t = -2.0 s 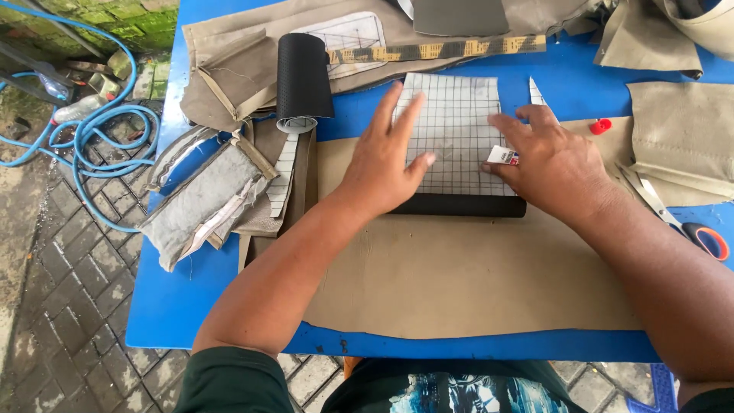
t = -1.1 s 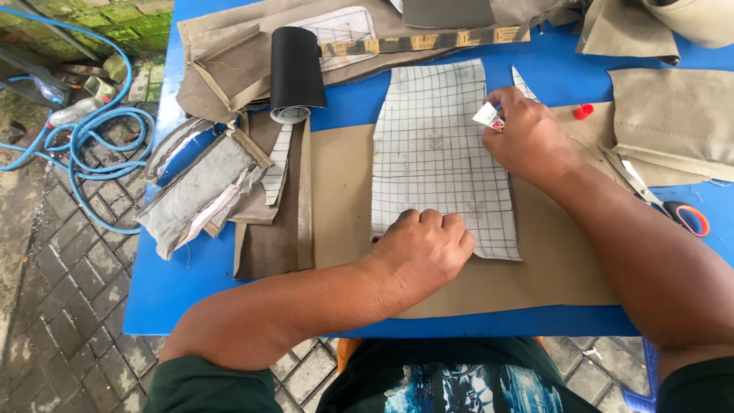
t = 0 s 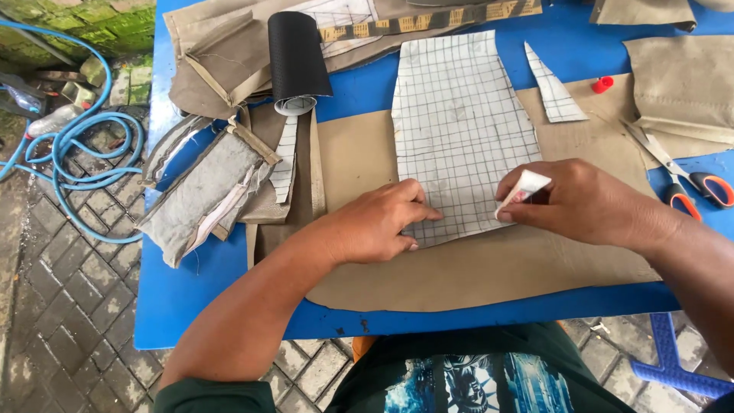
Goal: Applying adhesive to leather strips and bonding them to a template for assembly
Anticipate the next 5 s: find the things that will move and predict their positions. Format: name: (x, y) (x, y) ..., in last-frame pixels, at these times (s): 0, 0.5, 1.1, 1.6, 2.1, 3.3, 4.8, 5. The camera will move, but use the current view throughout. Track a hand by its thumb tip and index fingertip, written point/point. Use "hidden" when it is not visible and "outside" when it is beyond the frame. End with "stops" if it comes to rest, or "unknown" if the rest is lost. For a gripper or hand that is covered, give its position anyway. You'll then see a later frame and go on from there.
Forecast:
small white glue tube: (522, 192) (435, 228) (571, 196) (565, 201) (546, 195) (512, 201) (543, 203) (545, 188)
left hand: (414, 249)/(439, 215) (404, 252)/(422, 221) (402, 250)/(438, 216) (422, 236)/(426, 230) (412, 203)/(419, 202) (480, 307)/(468, 215) (461, 253)/(477, 212) (424, 213)/(440, 201)
right hand: (501, 217)/(502, 209) (422, 253)/(411, 239) (549, 221)/(544, 217) (549, 220)/(541, 206) (543, 205)/(530, 183) (508, 230)/(494, 202) (524, 230)/(517, 203) (525, 201)/(514, 189)

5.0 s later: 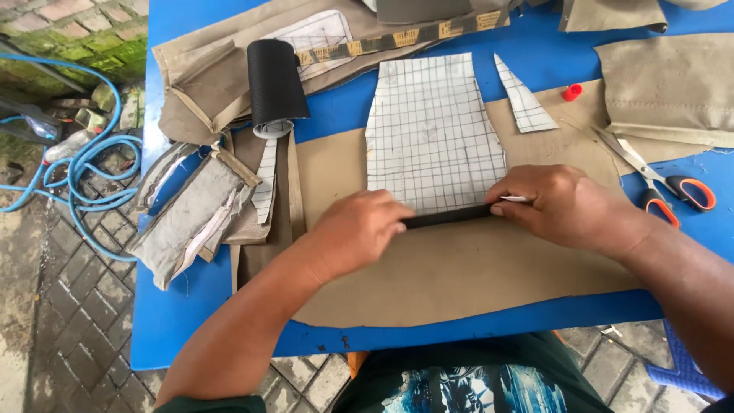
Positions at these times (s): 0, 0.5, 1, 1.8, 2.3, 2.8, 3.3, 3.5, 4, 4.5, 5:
black leather piece with white grid backing: (434, 142) (433, 142) (434, 154) (426, 155) (426, 154) (432, 157) (429, 148) (425, 146) (424, 149) (424, 137) (428, 149)
small white glue tube: (514, 198) (500, 217) (501, 236) (448, 179) (418, 193) (548, 178) (498, 184) (493, 186) (490, 157) (375, 171) (511, 156)
left hand: (397, 228)/(413, 215) (390, 220)/(409, 209) (440, 272)/(436, 216) (460, 318)/(437, 222) (450, 314)/(435, 226) (457, 290)/(443, 216) (398, 208)/(416, 187) (408, 213)/(426, 207) (466, 282)/(441, 206) (461, 282)/(439, 219) (464, 272)/(454, 203)
right hand: (496, 211)/(485, 200) (494, 222)/(476, 202) (499, 233)/(483, 219) (427, 199)/(423, 179) (412, 214)/(406, 196) (530, 191)/(513, 193) (487, 199)/(484, 175) (487, 197)/(486, 183) (471, 169)/(478, 174) (366, 191)/(364, 173) (501, 173)/(500, 167)

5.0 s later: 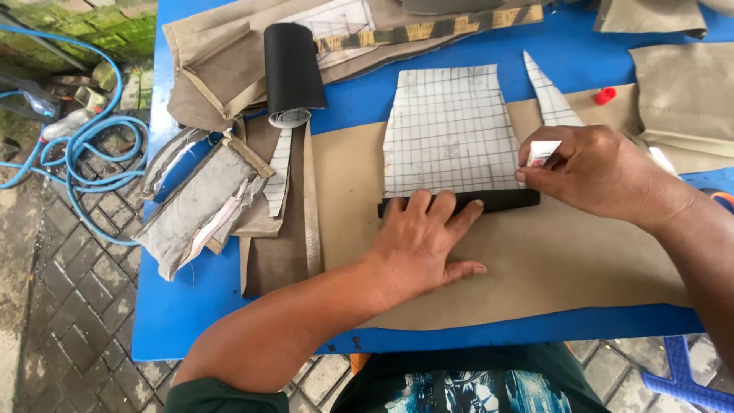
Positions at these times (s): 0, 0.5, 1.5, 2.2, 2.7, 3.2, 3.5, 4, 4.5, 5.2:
black leather piece with white grid backing: (452, 145) (453, 134) (448, 160) (446, 146) (446, 162) (447, 154) (448, 148) (446, 171) stops
small white glue tube: (539, 155) (521, 177) (520, 216) (398, 177) (511, 159) (524, 186) (513, 174) (518, 212) (486, 160) (500, 163)
left hand: (483, 273)/(476, 201) (417, 204)/(447, 181) (486, 289)/(461, 213) (478, 291)/(460, 222) (485, 281)/(474, 203) (424, 218)/(460, 194) (407, 183)/(422, 199) (462, 260)/(459, 204) (487, 303)/(457, 212) (483, 282)/(455, 211)
right hand: (527, 173)/(527, 166) (506, 197)/(502, 182) (496, 220)/(493, 198) (390, 196)/(387, 179) (501, 180)/(496, 172) (511, 208)/(498, 189) (511, 177)/(500, 168) (520, 211)/(505, 198) (475, 184)/(476, 169) (490, 185)/(485, 179)

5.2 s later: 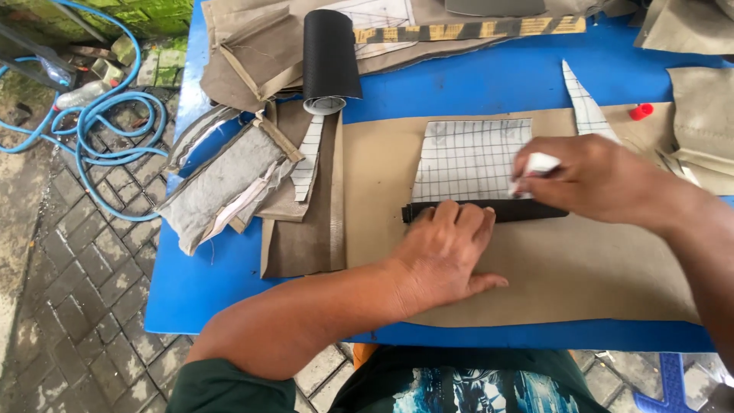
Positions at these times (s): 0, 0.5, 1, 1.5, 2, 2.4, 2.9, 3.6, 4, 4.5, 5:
black leather piece with white grid backing: (479, 172) (481, 165) (483, 155) (486, 175) (477, 177) (487, 174) (487, 165) (491, 186) (486, 189) (473, 193) (495, 188)
small white glue tube: (536, 168) (557, 191) (551, 179) (544, 162) (443, 164) (557, 153) (554, 168) (547, 195) (537, 150) (471, 163) (554, 160)
left hand: (507, 283)/(485, 211) (454, 211)/(487, 193) (440, 184)/(454, 196) (504, 276)/(489, 197) (494, 291)/(484, 209) (498, 271)/(486, 201) (451, 179)/(465, 170) (480, 242)/(490, 193) (503, 289)/(485, 200) (497, 291)/(481, 207) (448, 210)/(475, 192)
right hand: (523, 188)/(518, 182) (536, 215)/(532, 196) (537, 191)/(533, 165) (529, 178)/(513, 169) (427, 179)/(425, 163) (540, 174)/(539, 170) (536, 186)/(529, 169) (533, 217)/(532, 189) (524, 175)/(516, 157) (458, 181)/(449, 167) (561, 178)/(539, 166)

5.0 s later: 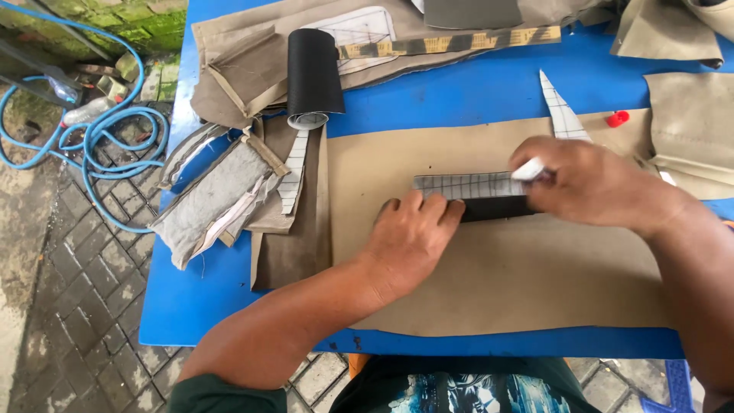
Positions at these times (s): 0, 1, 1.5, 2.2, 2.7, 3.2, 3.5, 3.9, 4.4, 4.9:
black leather piece with white grid backing: (473, 198) (469, 189) (469, 188) (470, 171) (470, 169) (460, 168) (466, 167) (460, 166) (467, 166) (467, 165)
small white glue tube: (529, 170) (474, 142) (511, 148) (515, 154) (513, 159) (510, 165) (533, 135) (496, 148) (531, 138) (532, 139)
left hand: (428, 221)/(452, 203) (486, 265)/(463, 193) (482, 253)/(465, 188) (444, 161)/(458, 162) (445, 181)/(455, 145) (427, 168)/(444, 168) (427, 175)/(460, 158) (436, 167)/(453, 165) (414, 170)/(459, 161) (418, 169)/(460, 160)
right hand: (536, 187)/(515, 176) (468, 151)/(459, 138) (500, 145)/(494, 164) (497, 177)/(497, 150) (497, 173)/(489, 147) (511, 160)/(493, 153) (501, 135)/(507, 137) (478, 142)/(479, 142) (512, 138)/(515, 136) (510, 141)/(514, 138)

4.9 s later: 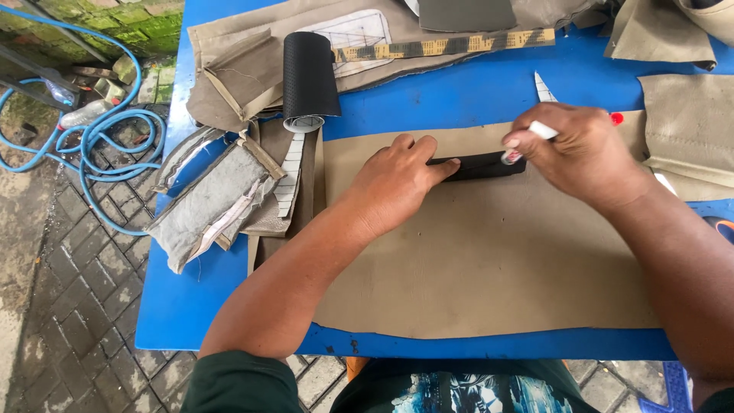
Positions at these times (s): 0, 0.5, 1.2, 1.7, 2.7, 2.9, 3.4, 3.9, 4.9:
black leather piece with white grid backing: (463, 166) (450, 170) (453, 165) (456, 200) (452, 148) (457, 169) (462, 191) (461, 191) (455, 179)
small white glue tube: (528, 140) (474, 159) hidden hidden hidden hidden (538, 171) (527, 130) hidden
left hand: (414, 171)/(457, 161) (407, 172)/(442, 134) (428, 164)/(428, 164) (418, 162)/(413, 151) (412, 209)/(423, 216) (432, 259)/(440, 245) (412, 282)/(458, 278) (409, 284)/(458, 276) (416, 309)/(418, 281)
right hand: (506, 142)/(510, 139) (463, 164)/(465, 152) (474, 183)/(467, 153) (492, 176)/(504, 124) (523, 196)/(519, 203) (507, 289)/(494, 250) (519, 191)/(529, 164) (499, 150)/(520, 118) (496, 286)/(493, 270)

